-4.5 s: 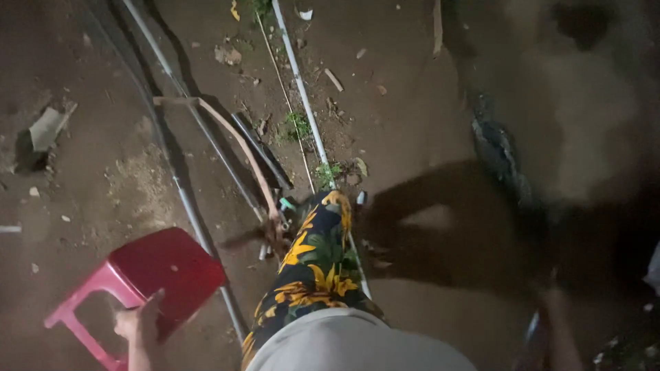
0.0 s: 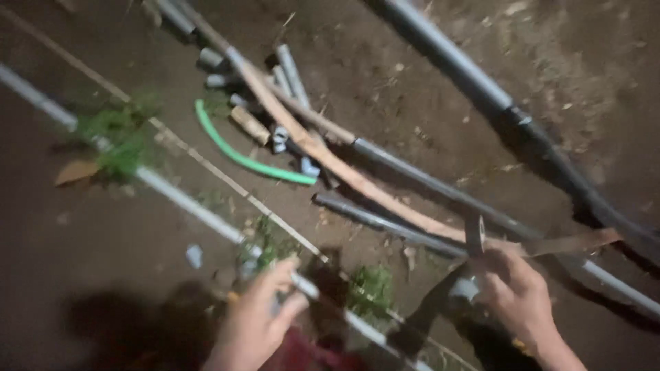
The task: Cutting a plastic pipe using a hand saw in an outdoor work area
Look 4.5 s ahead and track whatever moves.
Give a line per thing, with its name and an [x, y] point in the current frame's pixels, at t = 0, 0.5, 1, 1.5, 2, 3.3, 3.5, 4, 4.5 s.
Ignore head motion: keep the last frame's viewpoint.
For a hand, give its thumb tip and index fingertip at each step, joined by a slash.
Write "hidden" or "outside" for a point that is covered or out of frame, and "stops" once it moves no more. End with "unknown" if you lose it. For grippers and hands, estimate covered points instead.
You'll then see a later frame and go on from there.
roll of black tape: [475, 235] [462, 242] [540, 284] [548, 354] [506, 327] [494, 185] stops
hand saw blade: hidden hidden hidden hidden hidden [415, 239] [416, 238] [398, 255] [418, 243]
flattened tan hose: [376, 194] [376, 194] [376, 194] [376, 194] [376, 194] [375, 199] [375, 201] [388, 208] [372, 199]
left hand: [303, 322]/[304, 268] [350, 370]/[355, 309] outside/[356, 339] outside outside [346, 369]/[356, 298] [324, 347]/[328, 282] [325, 354]/[327, 282] [293, 315]/[283, 259]
right hand: [481, 273]/[479, 251] [465, 282]/[472, 262] [516, 295]/[538, 291] [528, 347]/[545, 352] [487, 331]/[495, 328] [403, 232]/[404, 223] [405, 228]/[406, 218] [373, 237]/[375, 227] [403, 218]/[404, 210]

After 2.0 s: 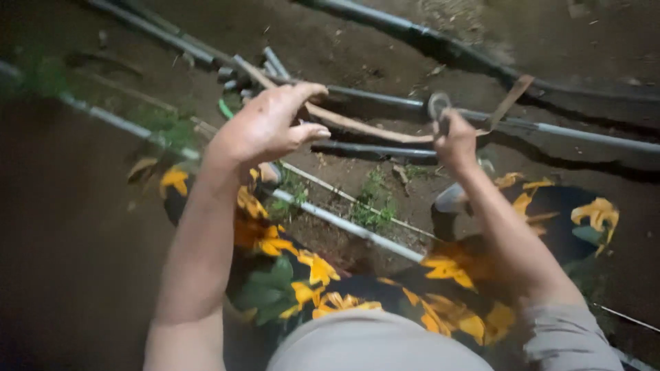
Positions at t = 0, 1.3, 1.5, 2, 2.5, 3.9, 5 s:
roll of black tape: [439, 107] [429, 75] stops
hand saw blade: hidden [398, 151] [400, 152] [390, 168] [403, 155] hidden [312, 125]
flattened tan hose: [371, 131] [359, 134] [360, 137] [371, 137] [355, 130] [342, 127] [287, 61]
left hand: [324, 134]/[324, 90] [306, 76]/[304, 47] [294, 76]/[291, 52] [292, 68]/[288, 45] [269, 42]/[260, 24] [242, 38]/[233, 19] [220, 41]/[212, 29]
right hand: [436, 127]/[440, 122] [387, 148]/[386, 142] [389, 147]/[388, 141] [366, 161]/[366, 154] [385, 141]/[385, 137] [336, 137]/[335, 134] [284, 121]/[279, 112]

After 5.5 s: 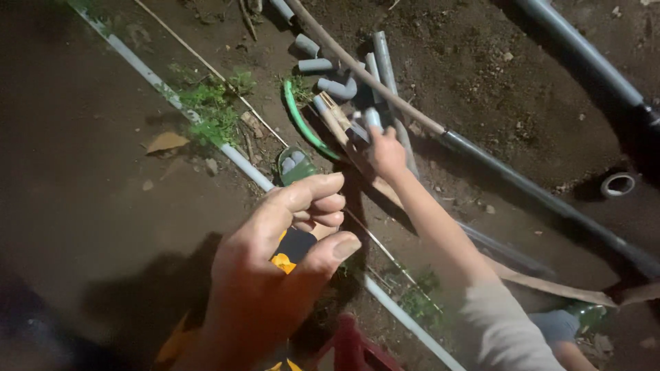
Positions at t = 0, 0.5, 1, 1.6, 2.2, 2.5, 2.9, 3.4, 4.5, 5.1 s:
hand saw blade: [430, 213] [452, 251] hidden hidden hidden hidden hidden outside [564, 348] [594, 312]
flattened tan hose: [485, 263] [479, 274] outside hidden hidden hidden hidden outside hidden [551, 343]
gray PVC tee fitting: [372, 120] [428, 193] stops
left hand: [343, 240]/[337, 184] [390, 239]/[385, 182] [522, 226]/[514, 169] [656, 270]/[644, 222] [570, 227]/[619, 208] [556, 248]/[639, 245] [477, 239]/[545, 223] [336, 286]/[443, 155] [226, 62]/[259, 38] outside
right hand: [377, 147]/[371, 126] [423, 226]/[424, 209] [441, 232]/[454, 220] [524, 297]/[545, 270] [477, 283]/[504, 258] [487, 290]/[509, 271] [489, 301]/[505, 278] [599, 363]/[601, 365] [653, 340]/[631, 340] [616, 292]/[601, 294]

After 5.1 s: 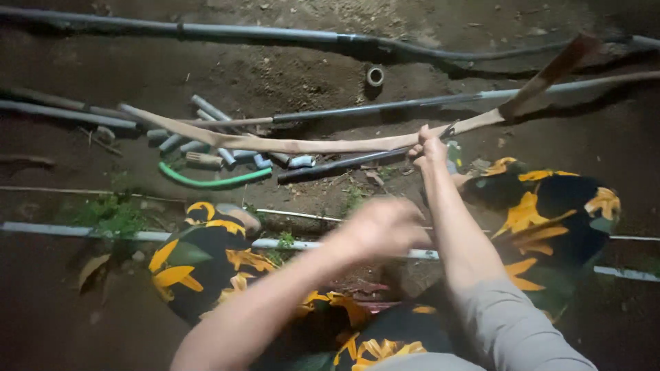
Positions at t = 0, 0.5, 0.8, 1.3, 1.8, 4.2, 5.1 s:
hand saw blade: [428, 144] [444, 134] [443, 132] hidden hidden [302, 176] [347, 137]
flattened tan hose: [345, 146] [360, 149] [361, 149] [359, 155] [340, 153] stops
short black plastic pipe: [345, 165] [345, 165] [345, 165] [345, 165] [345, 165] [120, 251] [209, 68]
green hose piece: [211, 184] [211, 184] [211, 184] [211, 184] [211, 184] [196, 172] [278, 116]
left hand: [419, 229]/[413, 215] [435, 273]/[431, 252] [446, 286]/[454, 283] [321, 131]/[320, 99] [263, 99]/[250, 69] [23, 110]/[29, 123] [214, 40]/[180, 14]
right hand: [422, 125]/[420, 133] [426, 125]/[433, 132] [428, 123]/[432, 131] [404, 138]/[406, 141] [334, 167]/[336, 168] [255, 187]/[249, 179] [343, 184]/[334, 180]

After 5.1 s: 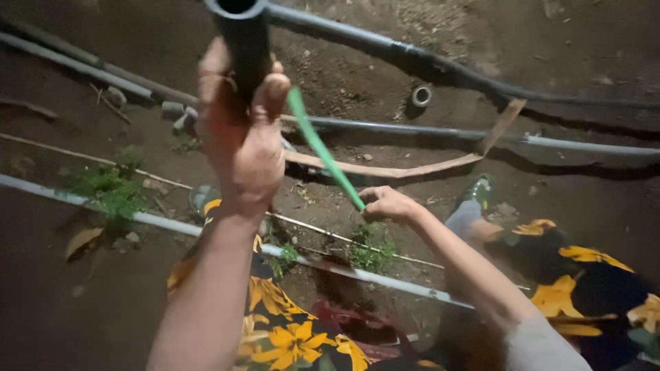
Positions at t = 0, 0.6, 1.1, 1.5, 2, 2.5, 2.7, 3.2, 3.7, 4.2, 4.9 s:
hand saw blade: [385, 173] [504, 151] [505, 134] [504, 146] [478, 142] [503, 135] [482, 134] [525, 112] [489, 120] [487, 129] [406, 183]
short black plastic pipe: [245, 57] [349, 116] [317, 141] [314, 141] [298, 146] [295, 157] [310, 158] [341, 151] [334, 135] [342, 166] [278, 109]
green hose piece: [322, 153] [617, 73] [586, 56] [586, 69] [590, 70] [553, 57] [541, 49] [527, 60] [459, 34] [496, 45] outside
left hand: [278, 78]/[243, 41] [400, 138]/[410, 109] [394, 140]/[407, 114] [392, 147]/[411, 116] [384, 148]/[408, 113] [381, 148]/[395, 116] [386, 148]/[404, 114] [394, 158]/[403, 128] [390, 145]/[392, 119] [390, 171]/[403, 150] [223, 38]/[226, 54]
right hand: [366, 216]/[356, 207] [494, 114]/[497, 89] [484, 98]/[484, 77] [479, 110]/[481, 89] [439, 124]/[448, 99] [478, 92]/[478, 93] [443, 109]/[440, 99] [489, 93]/[488, 73] [466, 89]/[465, 73] [450, 122]/[448, 103] [410, 188]/[402, 161]

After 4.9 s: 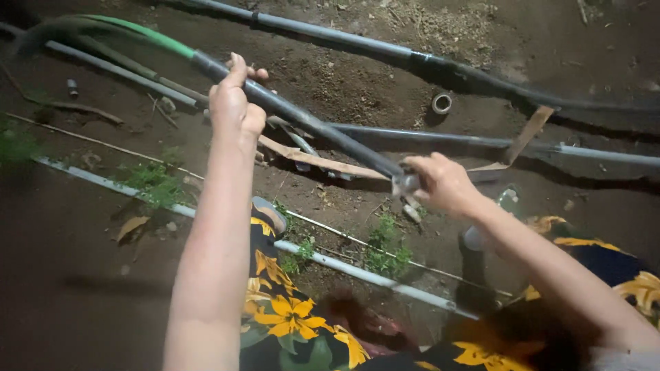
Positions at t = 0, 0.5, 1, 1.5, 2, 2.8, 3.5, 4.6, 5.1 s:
hand saw blade: [406, 185] [449, 194] [444, 185] [447, 174] [440, 176] [434, 175] [459, 167] stops
short black plastic pipe: [299, 116] [326, 119] [319, 116] [315, 107] [308, 110] [309, 117] [298, 110] [326, 129] [326, 128]
green hose piece: [113, 23] [97, 28] [116, 44] [136, 37] [151, 49] [159, 46] hidden hidden hidden
left hand: [237, 51]/[239, 65] [173, 42]/[193, 33] [176, 41]/[191, 49] [148, 43]/[170, 33] [156, 46]/[177, 40] [155, 48]/[179, 40] [169, 45]/[184, 49] unknown
right hand: [410, 190]/[403, 164] [439, 202]/[427, 174] [451, 171]/[433, 171] [440, 160]/[426, 150] [438, 164]/[424, 150] [423, 180]/[417, 162] [418, 174]/[422, 160] [420, 183]/[425, 166] [419, 178]/[423, 164]

